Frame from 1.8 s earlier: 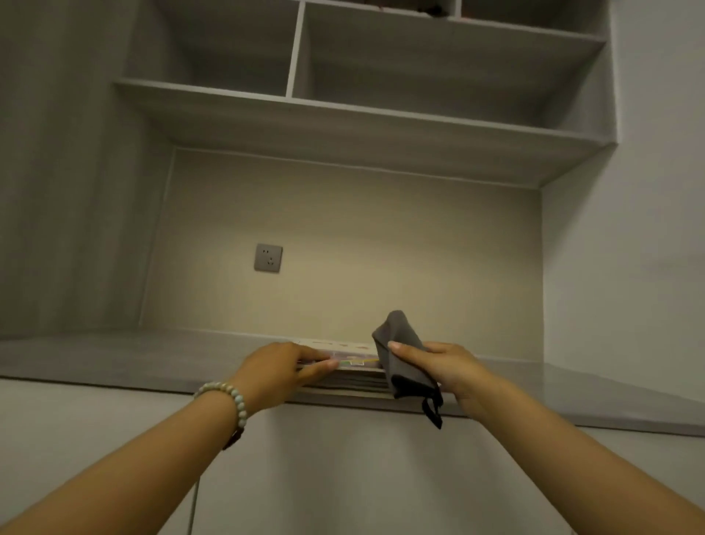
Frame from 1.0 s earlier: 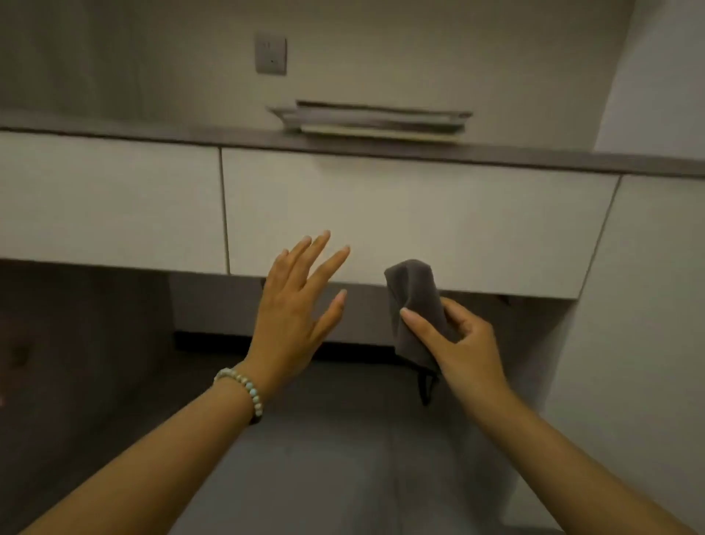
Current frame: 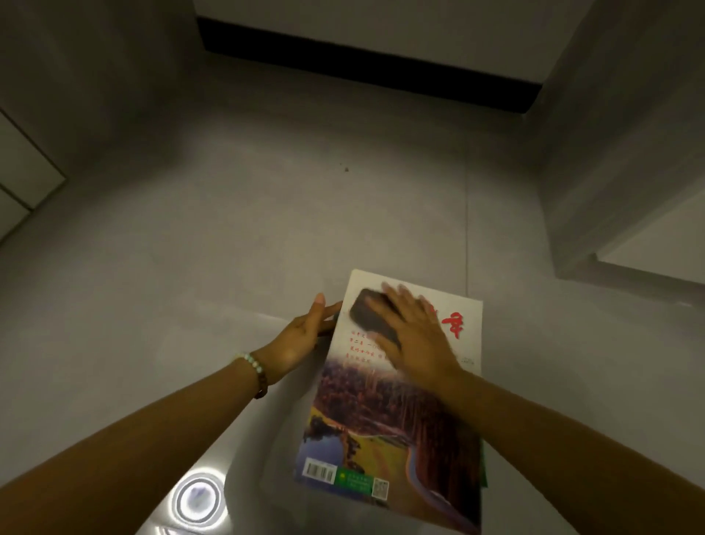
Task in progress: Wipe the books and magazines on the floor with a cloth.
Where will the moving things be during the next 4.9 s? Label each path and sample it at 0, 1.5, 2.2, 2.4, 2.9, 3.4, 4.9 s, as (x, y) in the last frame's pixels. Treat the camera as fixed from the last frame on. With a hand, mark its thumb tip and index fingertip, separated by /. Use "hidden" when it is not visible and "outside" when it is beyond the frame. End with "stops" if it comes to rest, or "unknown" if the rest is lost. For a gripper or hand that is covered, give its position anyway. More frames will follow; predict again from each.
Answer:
gray cleaning cloth: (372, 312) (379, 369) (386, 439) (422, 424) (431, 429) (443, 307) (511, 358)
magazine with red title and autumn landscape cover: (394, 395) (394, 395) (394, 395) (394, 395) (394, 395) (394, 395) (454, 393)
left hand: (328, 296)/(354, 293) (343, 314)/(359, 296) (372, 365)/(380, 330) (392, 359)/(378, 334) (399, 337)/(392, 314) (407, 338)/(389, 293) (489, 301)/(497, 322)
right hand: (370, 329)/(370, 290) (381, 384)/(381, 352) (391, 463)/(385, 412) (421, 451)/(426, 402) (428, 451)/(428, 401) (440, 319)/(450, 289) (534, 339)/(492, 342)

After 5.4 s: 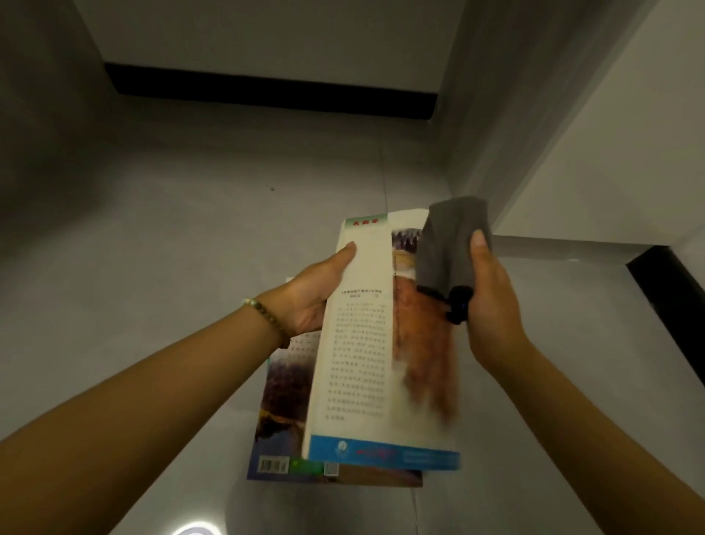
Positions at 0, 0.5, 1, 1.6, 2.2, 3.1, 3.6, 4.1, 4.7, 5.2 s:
gray cleaning cloth: (449, 252) (400, 300) (320, 293) (358, 292) (323, 393) (407, 403) (394, 337) (394, 288) (416, 356) (457, 404)
magazine with red title and autumn landscape cover: (386, 340) (370, 376) (365, 370) stops
left hand: (356, 251)/(379, 274) (318, 315)/(301, 282) (303, 379)/(294, 302) (305, 377)/(295, 301) (306, 332)/(303, 300) (352, 343)/(341, 304) (363, 317)/(356, 296) (369, 316)/(357, 287) (389, 371)/(385, 338) (394, 371)/(384, 331)
right hand: (476, 232)/(462, 228) (394, 300)/(399, 279) (321, 308)/(317, 278) (354, 301)/(358, 277) (327, 420)/(313, 383) (411, 423)/(411, 383) (391, 349)/(397, 318) (390, 299)/(399, 272) (405, 365)/(420, 336) (446, 404)/(450, 376)

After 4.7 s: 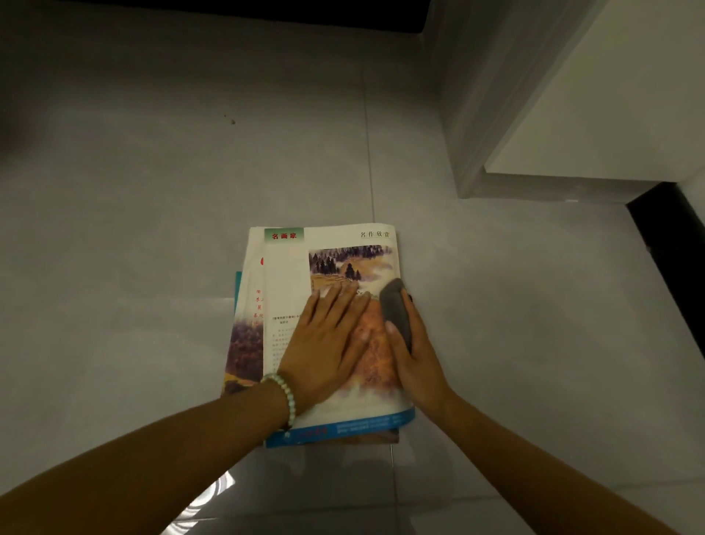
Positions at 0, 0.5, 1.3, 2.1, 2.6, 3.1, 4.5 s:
gray cleaning cloth: (395, 311) (438, 361) (389, 329) outside hidden hidden (360, 86)
magazine with red title and autumn landscape cover: (336, 331) (336, 331) (312, 333) hidden hidden hidden hidden
left hand: (365, 329)/(362, 293) (369, 330)/(361, 285) (352, 245)/(371, 266) unknown
right hand: (384, 322)/(400, 289) (426, 362)/(432, 332) (380, 311)/(368, 302) unknown

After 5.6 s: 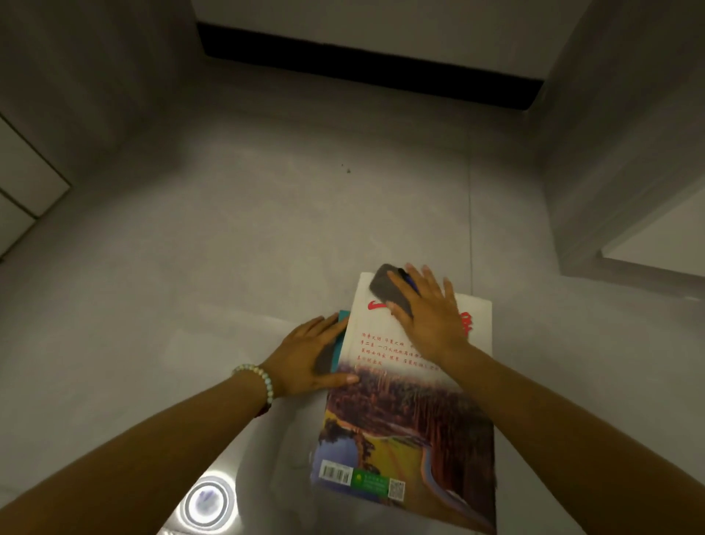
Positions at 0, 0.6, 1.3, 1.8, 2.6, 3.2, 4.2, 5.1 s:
gray cleaning cloth: (391, 287) (390, 340) (358, 422) (389, 467) (446, 364) (521, 378) (517, 341) (582, 298)
magazine with red title and autumn landscape cover: (410, 395) (410, 395) (410, 395) (410, 395) (410, 395) (410, 395) (477, 393) (470, 337)
left hand: (357, 379)/(352, 311) (351, 324)/(361, 291) (365, 345)/(358, 298) (382, 356)/(387, 317) (413, 338)/(408, 306) (448, 361)/(430, 311) (476, 302)/(474, 313) (436, 244)/(447, 266)
right hand: (388, 298)/(394, 267) (389, 360)/(394, 321) (357, 442)/(355, 396) (396, 497)/(387, 440) (446, 383)/(445, 342) (521, 363)/(511, 356) (523, 328)/(517, 316) (599, 282)/(574, 277)

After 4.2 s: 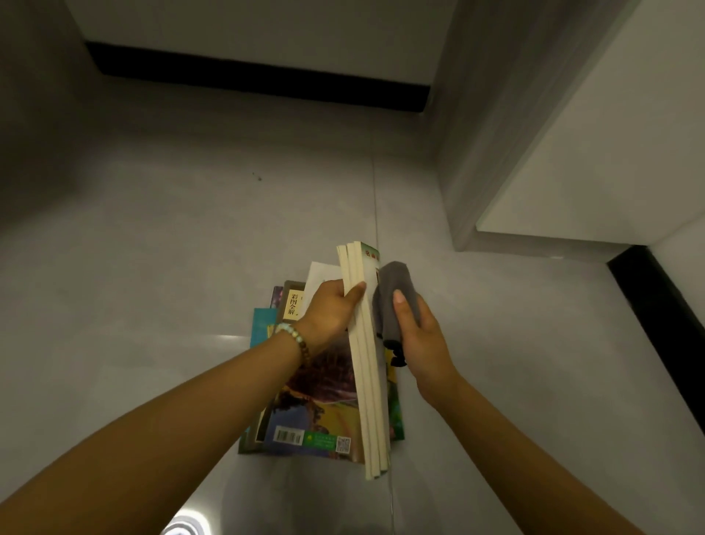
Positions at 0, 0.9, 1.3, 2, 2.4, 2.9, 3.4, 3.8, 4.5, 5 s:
gray cleaning cloth: (394, 306) (447, 264) (401, 294) (344, 267) (320, 267) (310, 328) (287, 413) (311, 441) (396, 423) (402, 384)
magazine with red title and autumn landscape cover: (363, 355) (351, 308) (351, 359) (357, 357) (353, 357) (347, 364) stops
left hand: (362, 279)/(366, 290) (319, 233)/(335, 252) (284, 286)/(282, 277) (287, 300)/(286, 280) (268, 273)/(285, 287) (291, 295)/(287, 289) (310, 314)/(317, 287) (341, 340)/(317, 289) (368, 340)/(361, 303) (369, 338)/(361, 305)
right hand: (396, 294)/(392, 285) (454, 248)/(441, 248) (394, 288)/(401, 274) (345, 282)/(348, 255) (319, 278)/(323, 252) (312, 352)/(309, 318) (298, 436)/(278, 399) (324, 469)/(304, 424) (391, 443)/(401, 400) (391, 398)/(406, 363)

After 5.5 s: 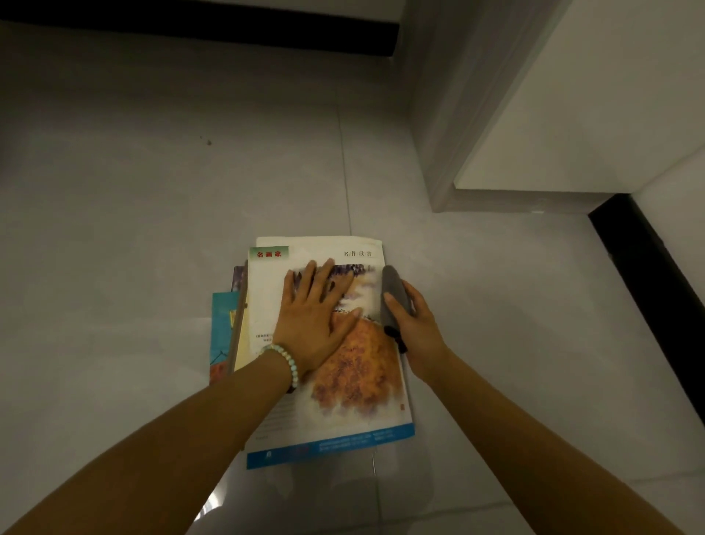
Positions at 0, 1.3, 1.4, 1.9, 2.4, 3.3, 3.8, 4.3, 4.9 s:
gray cleaning cloth: (393, 300) (403, 376) (409, 351) (381, 331) (435, 287) hidden hidden hidden hidden
magazine with red title and autumn landscape cover: (324, 349) (308, 342) (315, 342) (300, 337) (354, 267) hidden hidden hidden hidden
left hand: (358, 306)/(348, 270) (325, 190)/(323, 223) (342, 212)/(330, 206) (333, 268)/(337, 269) (371, 189)/(373, 195) unknown
right hand: (386, 296)/(394, 280) (386, 365)/(389, 358) (395, 348)/(396, 348) (367, 329)/(375, 311) (431, 273)/(420, 264) unknown

